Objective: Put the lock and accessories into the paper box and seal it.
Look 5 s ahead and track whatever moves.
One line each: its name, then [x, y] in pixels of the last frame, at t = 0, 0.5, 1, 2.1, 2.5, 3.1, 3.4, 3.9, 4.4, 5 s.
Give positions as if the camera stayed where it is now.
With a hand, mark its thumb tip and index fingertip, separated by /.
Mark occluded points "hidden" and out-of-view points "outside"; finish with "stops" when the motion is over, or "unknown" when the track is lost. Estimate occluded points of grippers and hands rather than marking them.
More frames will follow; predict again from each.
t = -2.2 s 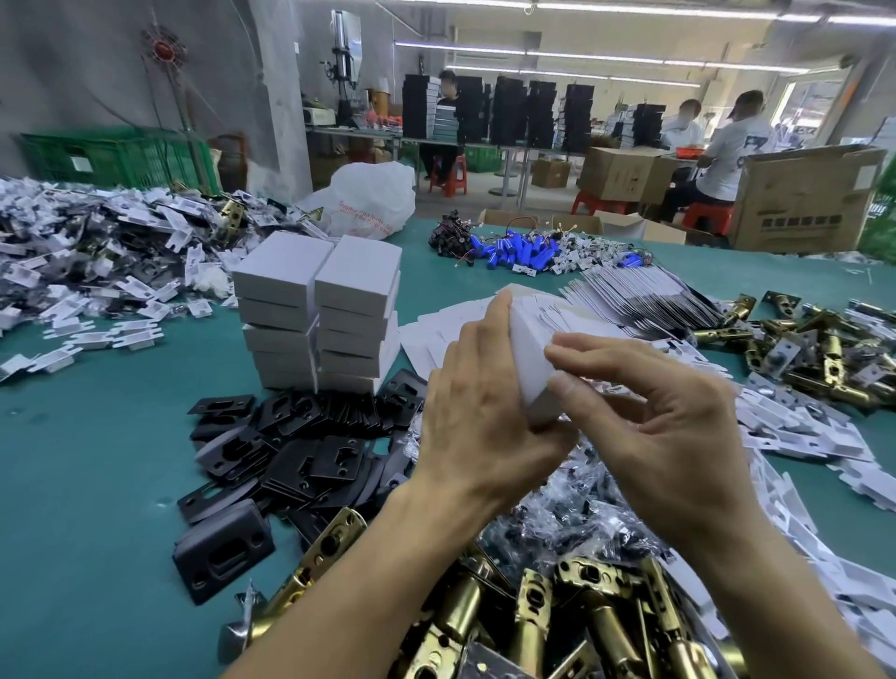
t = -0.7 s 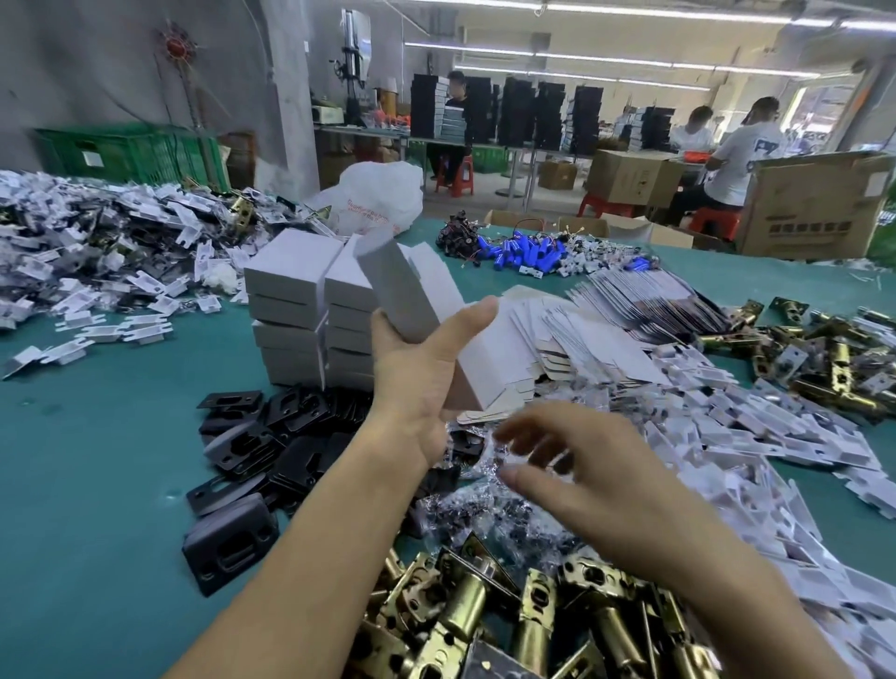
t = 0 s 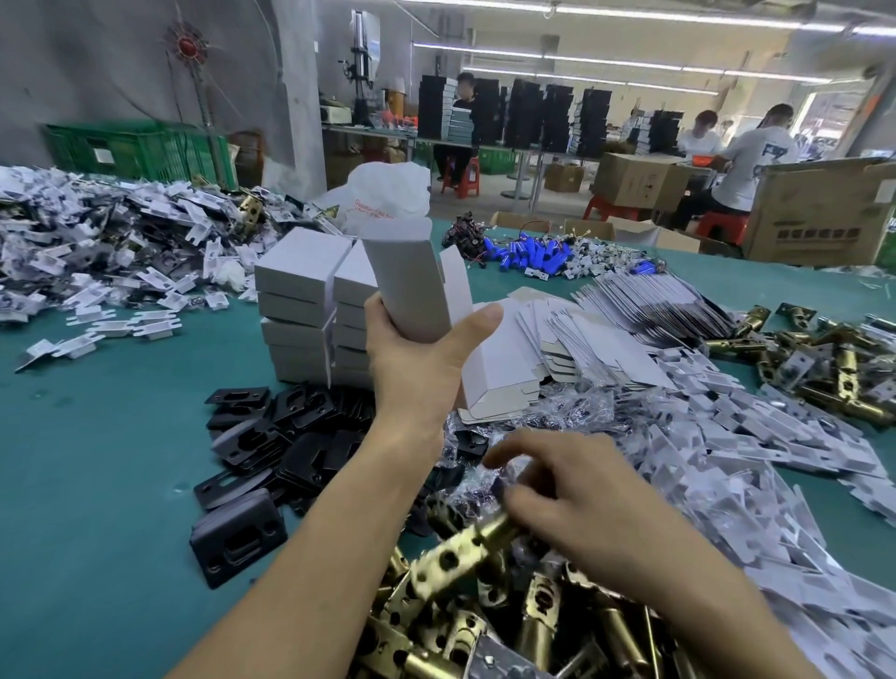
white paper box: [420, 297] [458, 304] [551, 436] [575, 453] [547, 404] [522, 360] [536, 374] [535, 373] [549, 384] [555, 389]
brass door latch: [459, 553] [484, 551] [724, 323] hidden hidden hidden hidden hidden hidden hidden
small white plastic insert: hidden hidden hidden hidden hidden hidden hidden hidden [677, 323] [584, 314]
left hand: [497, 315]/[427, 290] [534, 338]/[464, 291] [577, 504]/[586, 410] [611, 518]/[634, 419] [596, 441]/[583, 381] [580, 398]/[544, 328] [595, 426]/[567, 345] [598, 429]/[567, 348] [602, 458]/[585, 367] [597, 465]/[579, 348]
right hand: [502, 484]/[473, 464] [494, 544]/[463, 513] [695, 342]/[741, 269] [602, 393]/[598, 386] [635, 350]/[630, 361] [686, 432]/[680, 429] [681, 436]/[684, 440] [670, 456]/[683, 467] [683, 315]/[701, 280] [595, 320]/[585, 285]

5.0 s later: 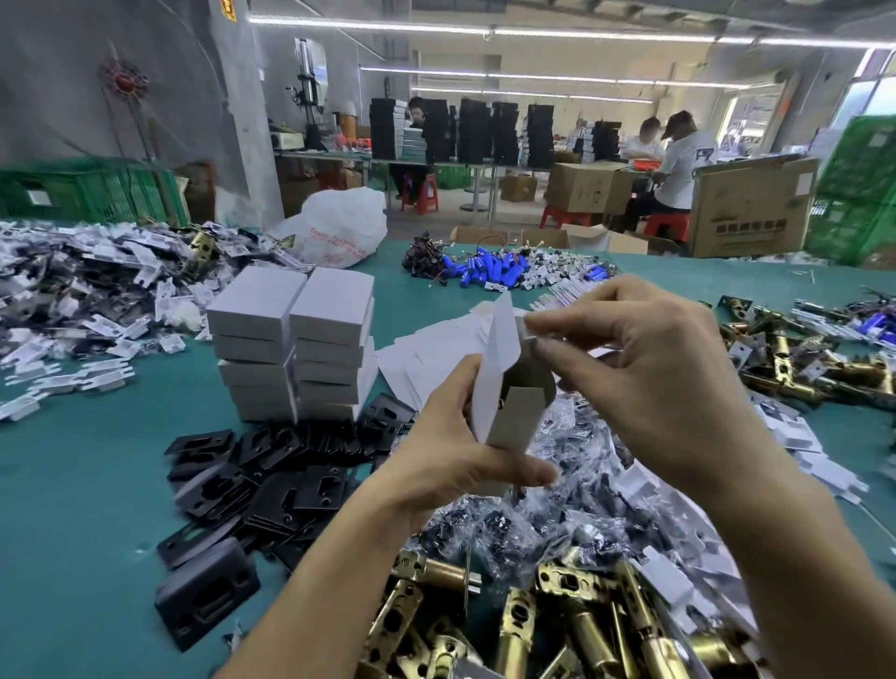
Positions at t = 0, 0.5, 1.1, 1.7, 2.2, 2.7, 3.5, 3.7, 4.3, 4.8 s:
white paper box: [511, 406] [508, 414] [495, 415] hidden hidden [474, 405] [518, 428] [527, 429] [528, 393] [536, 392]
black strike plate: [321, 490] [321, 490] [321, 490] [321, 490] [375, 407] [449, 294] [640, 306] [570, 346] [550, 352] [558, 356]
left hand: [555, 475]/[530, 365] [558, 480]/[539, 381] [552, 467]/[522, 389] unknown
right hand: [537, 340]/[525, 309] [530, 328]/[518, 316] [532, 321]/[531, 331] [313, 379]/[312, 371] unknown

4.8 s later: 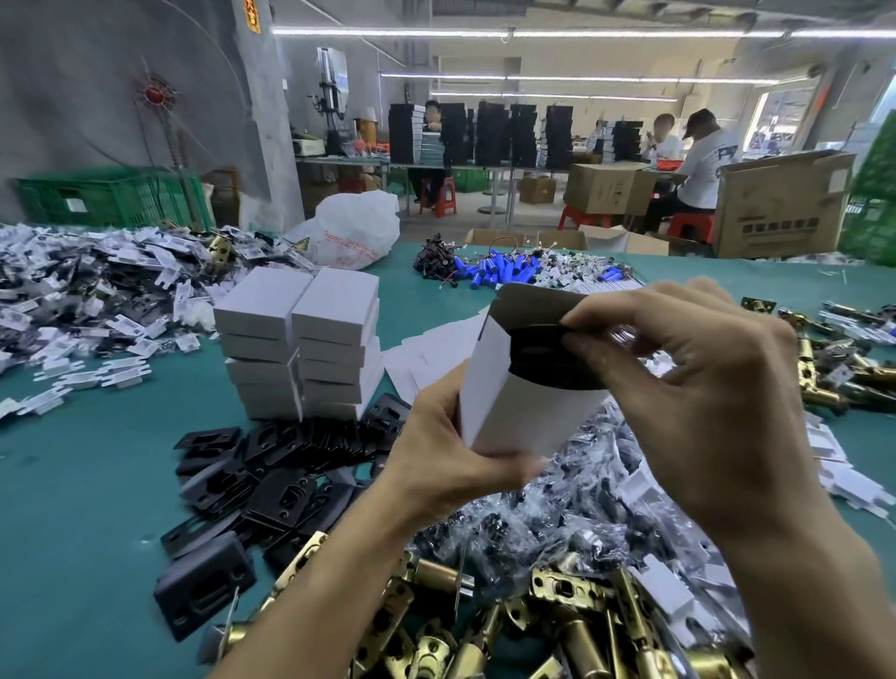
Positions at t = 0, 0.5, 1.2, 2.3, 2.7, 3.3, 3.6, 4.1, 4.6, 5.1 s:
white paper box: [529, 392] [534, 398] [546, 423] [484, 367] [532, 414] [538, 437] [538, 435] [533, 427] [525, 412] [512, 399]
black strike plate: [553, 356] [544, 371] hidden hidden hidden hidden hidden hidden hidden hidden
clear bag of screws: hidden hidden hidden [602, 408] [583, 313] [540, 368] [538, 374] [540, 371] hidden hidden
left hand: [541, 459]/[528, 398] [547, 469]/[536, 409] [540, 484]/[537, 431] [512, 406]/[488, 367] [542, 446]/[540, 409] [549, 455]/[561, 423] [550, 455]/[557, 421] [549, 453]/[553, 416] [543, 438]/[549, 396] [525, 420]/[529, 382]
right hand: [574, 343]/[568, 325] [562, 372]/[545, 367] [573, 396]/[553, 390] [610, 389]/[582, 370] [620, 305]/[628, 268] [554, 370]/[548, 364] [552, 373]/[553, 390] [543, 391]/[529, 349] [534, 402]/[493, 345] [554, 363]/[561, 311]

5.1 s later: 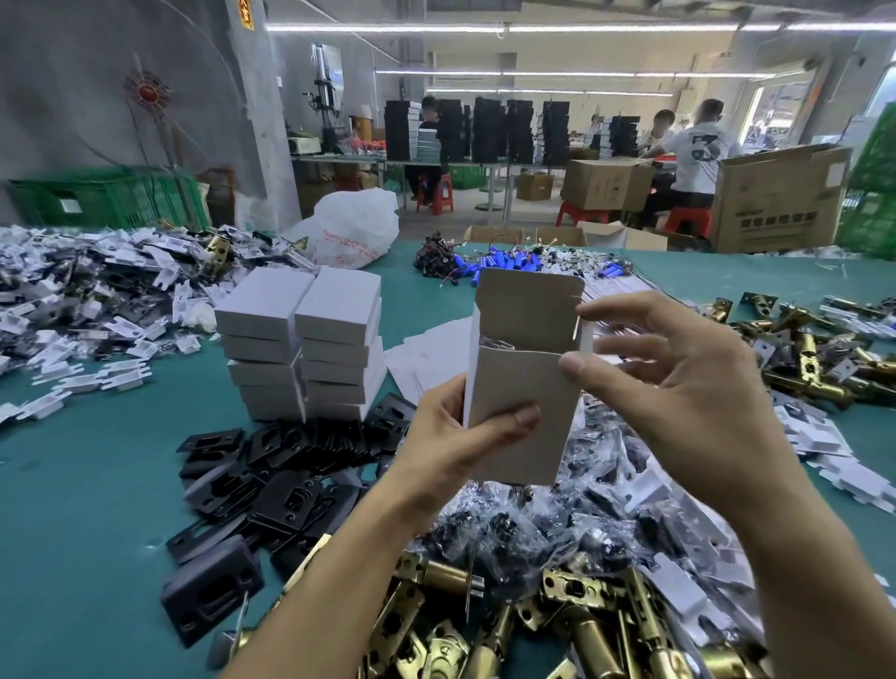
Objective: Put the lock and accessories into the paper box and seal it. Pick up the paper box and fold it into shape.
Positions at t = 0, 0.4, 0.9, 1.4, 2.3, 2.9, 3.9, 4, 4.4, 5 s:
white paper box: [522, 399] [544, 432] [536, 447] [536, 451] [531, 451] [530, 457] [533, 389] [538, 381] [526, 329] [252, 259]
left hand: [535, 420]/[538, 382] [550, 416]/[528, 377] [524, 418]/[531, 387] [526, 415]/[507, 388] [498, 387]/[512, 388] [520, 422]/[529, 394] [522, 416]/[494, 395] [517, 411]/[495, 395] [483, 342]/[484, 362] [221, 256]/[234, 285]
right hand: [566, 363]/[571, 310] [567, 420]/[556, 374] [553, 431]/[542, 391] [555, 376]/[543, 367] [543, 402]/[537, 388] [543, 432]/[533, 398] [557, 379]/[564, 332] [563, 372]/[571, 323] [581, 352]/[620, 281] [525, 403]/[516, 376]

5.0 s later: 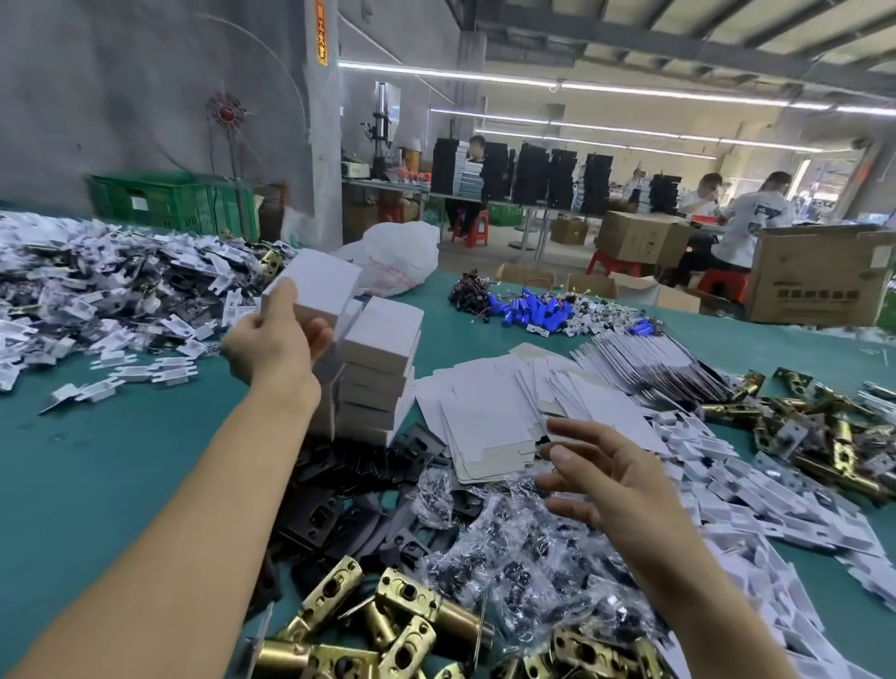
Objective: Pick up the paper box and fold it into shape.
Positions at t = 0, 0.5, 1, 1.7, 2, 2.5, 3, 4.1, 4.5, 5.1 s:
white paper box: [315, 286] [323, 303] stops
white paper box: hidden hidden hidden [492, 412] [492, 412] [491, 415] [493, 417] [556, 388] [616, 424] [627, 427]
left hand: [289, 280]/[295, 308] [294, 289]/[281, 306] [306, 302]/[275, 314] [511, 400]/[494, 405] [505, 461]/[452, 431] [499, 462]/[446, 441] [491, 456]/[441, 434] [508, 414]/[500, 428] [581, 436]/[580, 452] [577, 497]/[596, 480]
right hand: [553, 456]/[548, 428] [555, 458]/[547, 433] [556, 460]/[547, 434] [560, 462]/[551, 440] [549, 472]/[541, 450] [554, 475]/[544, 456] [557, 473]/[549, 456] [562, 470]/[558, 451] [575, 444]/[622, 407] [614, 455]/[664, 419]

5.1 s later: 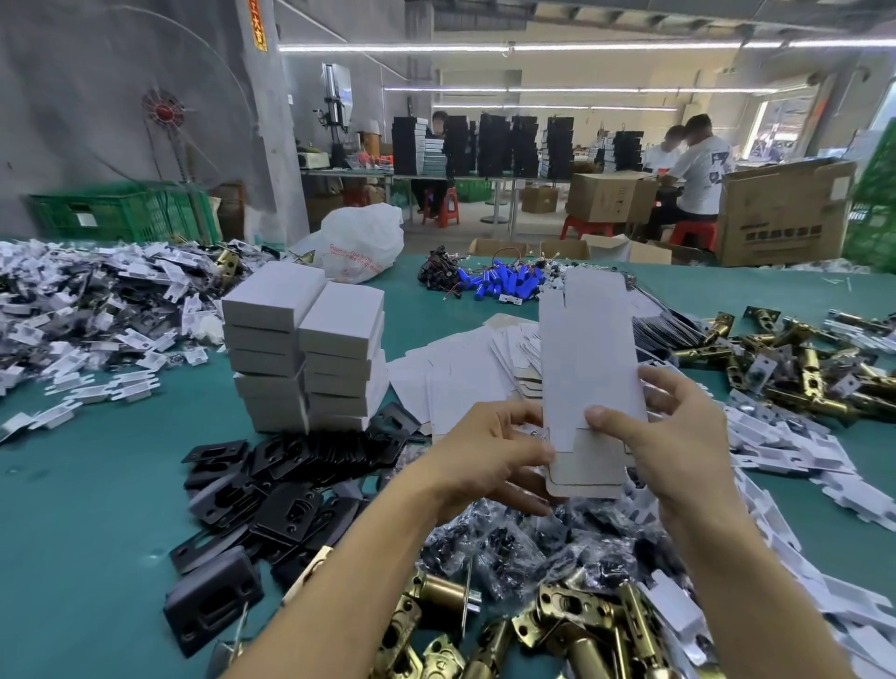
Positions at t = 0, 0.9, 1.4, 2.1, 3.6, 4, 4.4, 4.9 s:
white paper box: [591, 378] [615, 371] [584, 396] [555, 391] [454, 415] [460, 375] [480, 377] [490, 389]
flat white box blank: hidden [511, 414] [422, 399] [416, 398] hidden hidden hidden hidden
left hand: [551, 455]/[568, 436] [495, 405]/[510, 410] [431, 416]/[403, 410] [493, 332]/[519, 370] [480, 342]/[428, 339] [522, 390]/[450, 334] [532, 421]/[470, 338] [527, 436]/[487, 370]
right hand: [585, 409]/[632, 367] [620, 399]/[638, 390] [604, 406]/[609, 391] [577, 409]/[581, 392] [515, 450]/[452, 398] [500, 404]/[496, 339] [494, 402]/[498, 344] [529, 369]/[525, 334]

